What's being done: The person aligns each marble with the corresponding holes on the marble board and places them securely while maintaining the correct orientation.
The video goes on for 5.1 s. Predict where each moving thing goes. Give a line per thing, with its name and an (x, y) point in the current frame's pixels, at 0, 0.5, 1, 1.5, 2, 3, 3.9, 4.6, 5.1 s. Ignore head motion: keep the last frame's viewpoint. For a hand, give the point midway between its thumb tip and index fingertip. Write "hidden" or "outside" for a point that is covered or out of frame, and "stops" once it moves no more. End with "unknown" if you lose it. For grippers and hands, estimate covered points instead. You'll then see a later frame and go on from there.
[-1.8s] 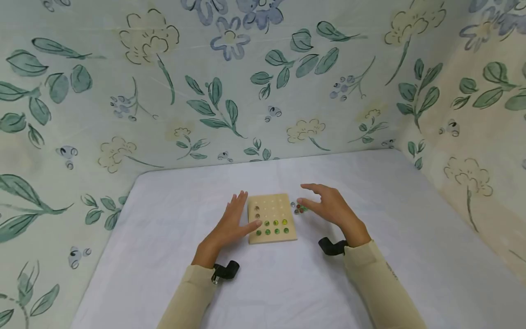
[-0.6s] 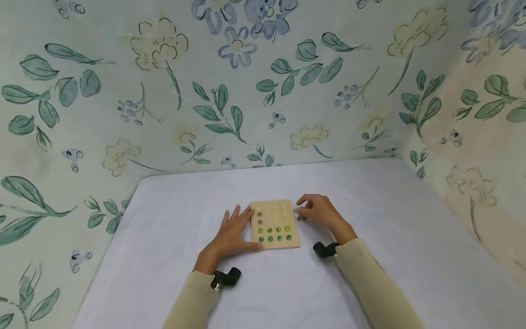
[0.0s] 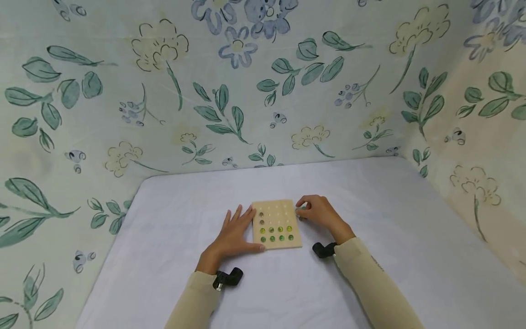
blue-green glass marble: (297, 209) (297, 209) (297, 209) (298, 207) (294, 203) (270, 201) (259, 204) stops
right hand: (301, 211) (301, 211) (301, 211) (302, 211) (298, 207) (275, 204) (263, 206) stops

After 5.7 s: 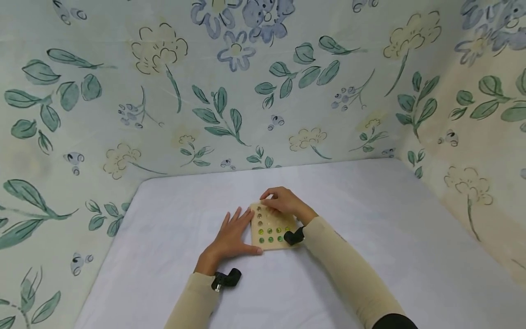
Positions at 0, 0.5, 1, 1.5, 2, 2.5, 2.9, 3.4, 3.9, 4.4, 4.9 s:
reddish-brown glass marble: hidden (299, 218) (299, 218) (299, 218) (299, 218) (298, 219) (298, 218) (298, 219) (294, 215) (284, 214) (276, 214)
right hand: (266, 201) (276, 200) (288, 204) (297, 208) (302, 217) (304, 219) (303, 220) (303, 222) (300, 217) (289, 216) (281, 216)

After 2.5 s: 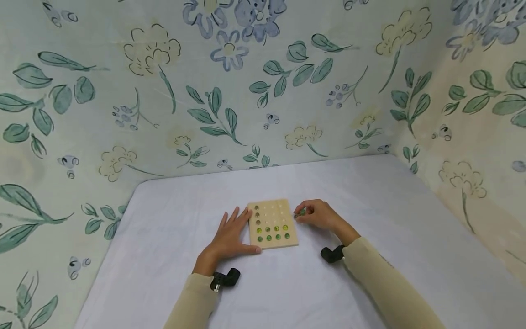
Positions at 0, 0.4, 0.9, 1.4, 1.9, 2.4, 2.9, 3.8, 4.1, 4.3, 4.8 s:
reddish-brown glass marble: (295, 217) (295, 216) (295, 217) (291, 213) (280, 212) (273, 212) (269, 215) (267, 221) stops
right hand: (300, 217) (300, 218) (300, 219) (297, 215) (285, 214) (278, 214) (275, 218) (271, 222) stops

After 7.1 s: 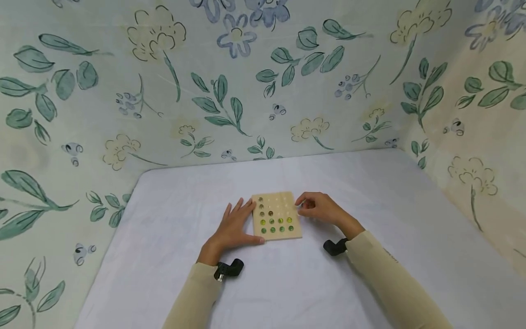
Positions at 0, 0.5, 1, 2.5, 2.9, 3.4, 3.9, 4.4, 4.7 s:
reddish-brown glass marble: hidden (305, 209) (306, 210) (305, 210) (298, 208) (289, 207) (283, 208) stops
right hand: (302, 210) (309, 210) (312, 212) (311, 214) (303, 210) (294, 210) (289, 211) (285, 211) (285, 212)

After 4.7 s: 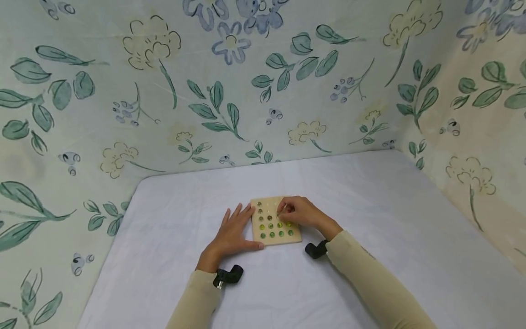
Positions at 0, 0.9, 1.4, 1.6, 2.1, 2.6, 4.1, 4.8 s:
right hand: (283, 216) (282, 217) (282, 216) (285, 212) (291, 208) (300, 204) (306, 210) (308, 213)

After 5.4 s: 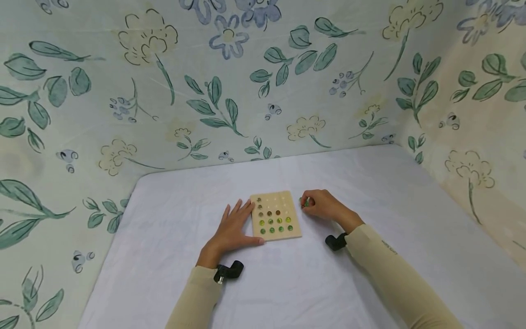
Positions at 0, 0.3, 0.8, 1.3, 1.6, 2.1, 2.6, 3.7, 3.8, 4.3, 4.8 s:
reddish-brown glass marble: (302, 205) (301, 204) (300, 202) (295, 203) (293, 205) (289, 208) (286, 210) stops
right hand: (307, 209) (306, 208) (306, 206) (300, 207) (298, 209) (294, 210) (291, 212) (290, 213) (290, 212) (294, 209) (300, 208)

